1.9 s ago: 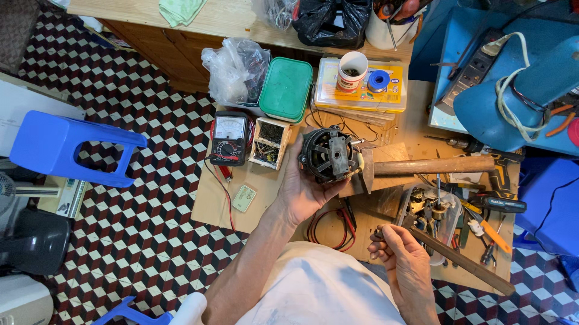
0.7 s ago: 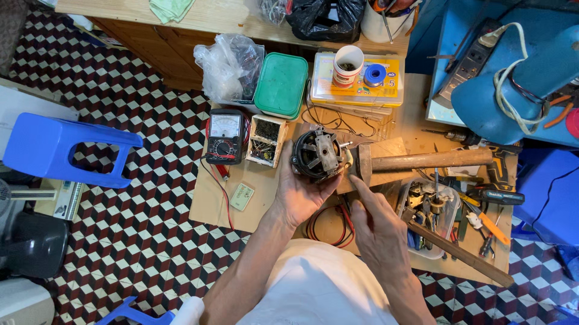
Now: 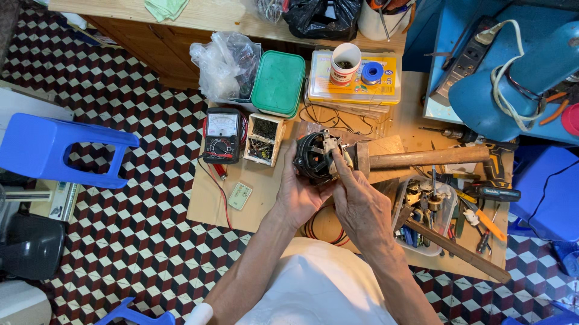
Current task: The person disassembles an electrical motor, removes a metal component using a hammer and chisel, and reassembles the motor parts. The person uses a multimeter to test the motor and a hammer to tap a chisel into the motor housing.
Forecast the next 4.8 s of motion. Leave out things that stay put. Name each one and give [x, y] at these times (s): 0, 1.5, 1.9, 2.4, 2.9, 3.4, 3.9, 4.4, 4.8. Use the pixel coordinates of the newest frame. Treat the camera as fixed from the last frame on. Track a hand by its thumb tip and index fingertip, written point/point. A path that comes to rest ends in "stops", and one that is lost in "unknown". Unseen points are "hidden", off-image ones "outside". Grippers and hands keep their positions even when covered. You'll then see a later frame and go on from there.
black electric motor housing: [318, 157] [324, 155] [322, 155] [323, 157] [348, 144] [390, 134] [400, 132] [401, 133] [405, 125]
left hand: [290, 145]/[322, 145] [312, 146]/[317, 142] [311, 146]/[317, 145] [311, 149]/[314, 145] [340, 131]/[347, 142] [390, 112]/[389, 127] [413, 109]/[394, 124] [416, 111]/[395, 123] [426, 136]/[394, 128]
right hand: [339, 186]/[337, 153] [347, 187]/[354, 157] [343, 190]/[349, 162] [336, 194]/[350, 160] [352, 184]/[376, 150] [391, 163]/[413, 140] [404, 159]/[404, 148] [407, 156]/[413, 139] [414, 159]/[407, 146]

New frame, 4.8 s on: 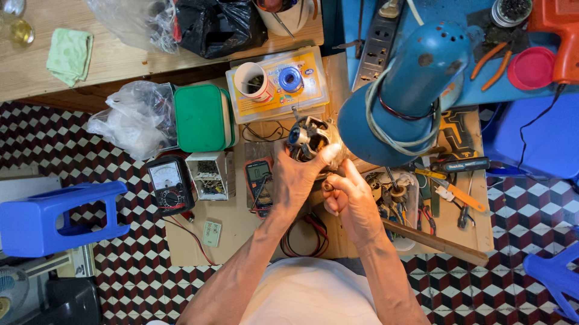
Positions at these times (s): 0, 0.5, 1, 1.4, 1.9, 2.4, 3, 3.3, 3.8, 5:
black electric motor housing: [313, 140] [314, 152] [311, 156] [314, 159] [311, 161] [310, 161] [308, 164] [306, 164] [286, 159] [186, 227]
small brass bushing: [327, 187] [333, 194] [330, 198] [334, 201] [331, 203] [328, 202] [326, 205] [325, 203] [317, 203] [297, 175]
left hand: [333, 152]/[308, 141] [339, 173]/[295, 145] [336, 178]/[295, 144] [338, 183]/[298, 140] [333, 185]/[295, 141] [331, 186]/[293, 142] [329, 188]/[292, 142] [328, 189]/[290, 143] [310, 178]/[272, 145] [149, 233]/[187, 209]
right hand: [332, 177]/[334, 151] [336, 186]/[331, 175] [336, 189]/[333, 185] [339, 191]/[332, 190] [335, 195]/[328, 194] [333, 194]/[325, 194] [330, 194]/[323, 194] [330, 192]/[323, 194] [318, 191]/[309, 185] [323, 180]/[324, 162]

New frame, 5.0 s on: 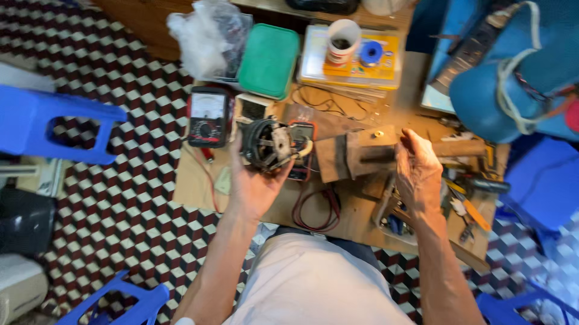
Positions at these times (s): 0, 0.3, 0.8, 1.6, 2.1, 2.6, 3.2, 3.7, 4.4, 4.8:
black electric motor housing: [267, 145] [261, 150] [252, 184] [314, 172] [329, 169] [293, 157] [311, 150] [313, 149] [333, 149] [330, 152]
metal rotor with long shaft: [434, 193] [434, 193] [440, 194] [448, 196] [441, 190] [403, 182] [391, 169] [384, 165] [384, 159] [377, 159]
left hand: [237, 135]/[269, 130] [231, 138]/[260, 129] [214, 182]/[245, 162] [285, 164]/[313, 157] [309, 163]/[321, 149] [242, 157]/[294, 135] [271, 144]/[318, 136] [282, 143]/[319, 134] [313, 137]/[342, 135] [313, 143]/[331, 137]
right hand: [402, 149]/[408, 133] [451, 210]/[450, 206] [417, 187]/[428, 179] [437, 200]/[452, 188] [440, 200]/[445, 174] [399, 197]/[415, 160] [385, 186]/[404, 152] [380, 180]/[396, 149] [382, 170]/[394, 143] [449, 159]/[417, 150]

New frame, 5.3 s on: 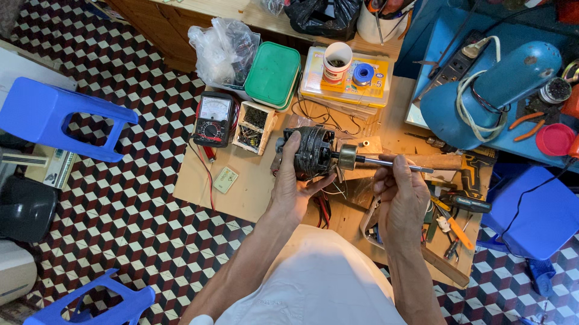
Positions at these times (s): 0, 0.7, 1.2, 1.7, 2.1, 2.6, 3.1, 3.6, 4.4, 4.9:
black electric motor housing: [309, 151] [311, 152] [309, 150] [309, 150] [310, 151] [311, 150] [312, 150] [310, 151] [311, 150] [324, 153]
metal rotor with long shaft: [347, 157] [348, 158] [346, 156] [346, 156] [347, 156] [347, 156] [348, 156] [347, 157] [347, 157] [360, 164]
left hand: [296, 138]/[308, 141] [297, 138]/[312, 141] [294, 137]/[308, 139] [295, 136]/[310, 137] [294, 135]/[310, 138] [296, 134]/[311, 136] [298, 134]/[311, 136] [297, 135]/[311, 135] [297, 135]/[310, 134] [315, 139]/[326, 145]
right hand: [404, 160]/[384, 160] [402, 163]/[385, 160] [402, 162]/[385, 157] [401, 162]/[387, 157] [403, 162]/[387, 157] [403, 162]/[388, 158] [406, 161]/[391, 157] [406, 163]/[389, 159] [406, 162]/[389, 159] [406, 173]/[392, 165]

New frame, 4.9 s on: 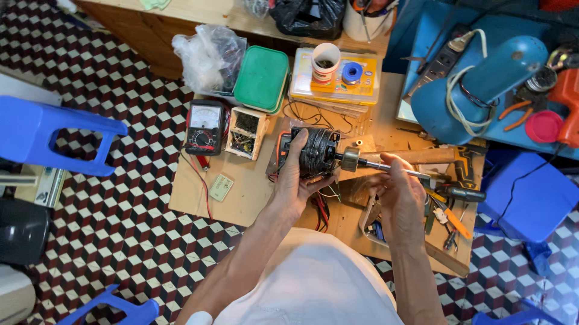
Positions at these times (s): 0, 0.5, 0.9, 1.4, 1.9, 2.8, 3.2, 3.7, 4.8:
black electric motor housing: [314, 152] [333, 158] [320, 149] [305, 155] [297, 158] [281, 171] [289, 178] [298, 177] [299, 171]
metal rotor with long shaft: [350, 160] [372, 173] [419, 195] [411, 215] [402, 212] [407, 210] stops
large hammer with round wooden handle: [398, 157] [398, 157] [398, 157] [398, 157] [398, 157] [398, 157] [388, 156] [383, 153] [402, 213]
left hand: [303, 139]/[315, 142] [323, 140]/[336, 150] [304, 133]/[311, 140] [278, 133]/[315, 149] [270, 142]/[311, 150] [257, 154]/[295, 160] [265, 159]/[299, 168] [274, 159]/[309, 169] [279, 153]/[316, 168]
right hand: [397, 165]/[383, 157] [374, 178]/[384, 165] [427, 195]/[427, 187] [412, 202]/[410, 214] [407, 202]/[415, 212] [341, 201]/[337, 196] [368, 160]/[374, 148] [336, 180]/[353, 154] [384, 211]/[400, 199]

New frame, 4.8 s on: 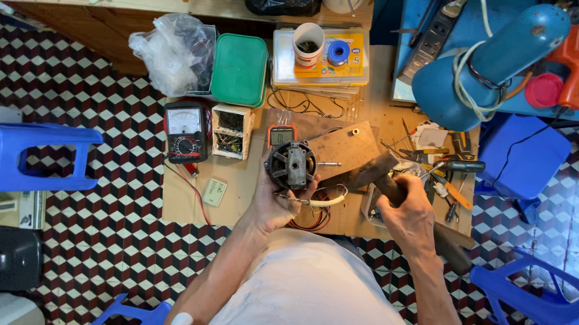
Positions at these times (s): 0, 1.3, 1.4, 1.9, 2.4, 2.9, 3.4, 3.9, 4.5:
black electric motor housing: [291, 165] [341, 153] [341, 153] [341, 154] [337, 152] [338, 155] [325, 151] stops
large hammer with round wooden handle: [405, 204] [412, 266] [414, 265] [411, 264] [405, 263] [399, 268] [422, 270] [481, 264] [471, 255]
left hand: [267, 148]/[309, 160] [311, 163]/[339, 179] [313, 180]/[323, 182] [339, 186]/[352, 131] [340, 177]/[343, 129] [351, 173]/[337, 129] [401, 219]/[402, 198] [419, 137]/[418, 134] [350, 224]/[346, 215]
right hand: [384, 195]/[399, 181] [397, 234]/[399, 230] [400, 233]/[402, 230] [394, 237]/[399, 232] [392, 236]/[397, 228] [387, 237]/[394, 231] [421, 241]/[423, 238] [483, 232]/[481, 237] [465, 232]/[465, 237]

